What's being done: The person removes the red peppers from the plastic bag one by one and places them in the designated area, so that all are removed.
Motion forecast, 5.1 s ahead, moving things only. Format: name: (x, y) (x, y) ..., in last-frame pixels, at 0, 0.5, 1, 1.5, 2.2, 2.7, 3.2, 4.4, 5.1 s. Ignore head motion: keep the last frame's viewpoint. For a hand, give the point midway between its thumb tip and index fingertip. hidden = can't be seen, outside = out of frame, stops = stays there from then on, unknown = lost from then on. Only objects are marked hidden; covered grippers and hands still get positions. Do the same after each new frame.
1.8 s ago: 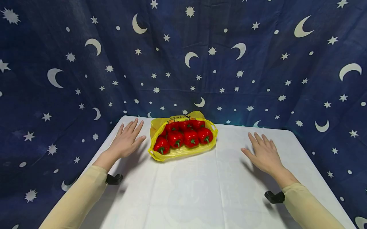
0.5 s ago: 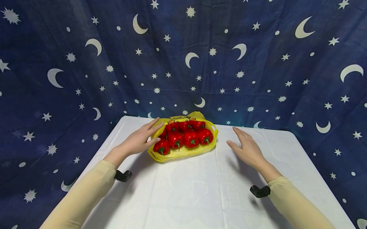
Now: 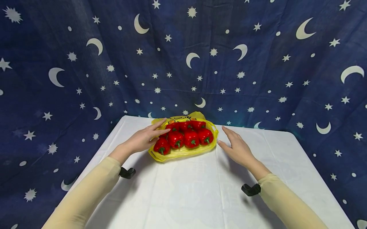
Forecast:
right hand: (222, 134) (212, 135) (206, 135) (202, 134) (191, 136) (189, 139) (192, 144) (189, 145) (195, 138)

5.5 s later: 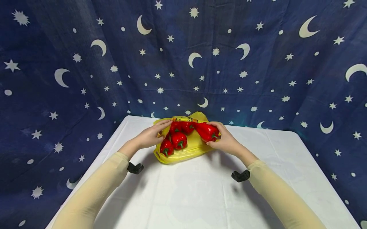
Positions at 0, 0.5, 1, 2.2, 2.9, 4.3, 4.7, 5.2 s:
red bell pepper: (207, 132) (229, 127) (242, 128) (244, 135) (242, 137) stops
right hand: (209, 134) (231, 128) (244, 129) (245, 136) (243, 137) (247, 132) (243, 125) (222, 128)

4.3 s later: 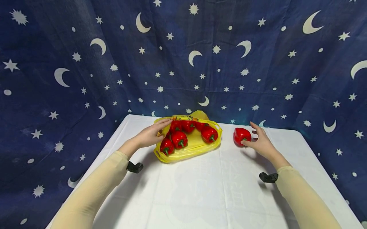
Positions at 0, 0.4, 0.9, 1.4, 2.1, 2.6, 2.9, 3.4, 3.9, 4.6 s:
right hand: (248, 131) (244, 124) (223, 127) (199, 137) (185, 135) stops

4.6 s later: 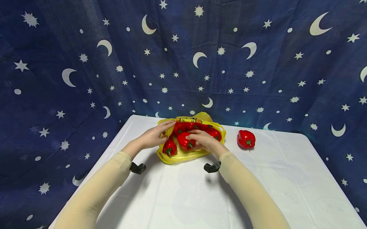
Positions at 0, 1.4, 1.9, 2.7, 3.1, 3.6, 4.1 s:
red bell pepper: (186, 141) (205, 140) (226, 134) (254, 129) (263, 130) (268, 134) (269, 139)
right hand: (188, 135) (209, 134) (231, 128) (261, 125) (269, 125) (274, 129) (276, 134)

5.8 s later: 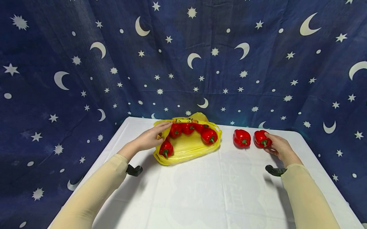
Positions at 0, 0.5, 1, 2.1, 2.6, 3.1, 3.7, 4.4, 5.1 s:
right hand: (272, 135) (281, 134) (279, 121) (226, 126) (197, 137) (178, 139) (173, 140) (169, 142) (165, 142)

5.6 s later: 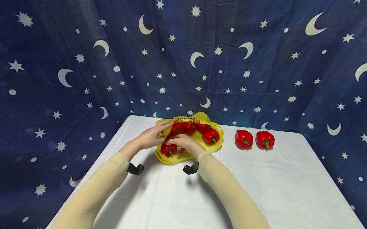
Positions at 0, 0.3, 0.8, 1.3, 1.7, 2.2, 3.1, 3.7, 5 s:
red bell pepper: (169, 149) (172, 148) (173, 147) (181, 145) (192, 143) (220, 137) (281, 128) (288, 138) (285, 142)
right hand: (169, 142) (173, 142) (172, 142) (180, 141) (192, 139) (222, 131) (286, 124) (293, 133) (293, 138)

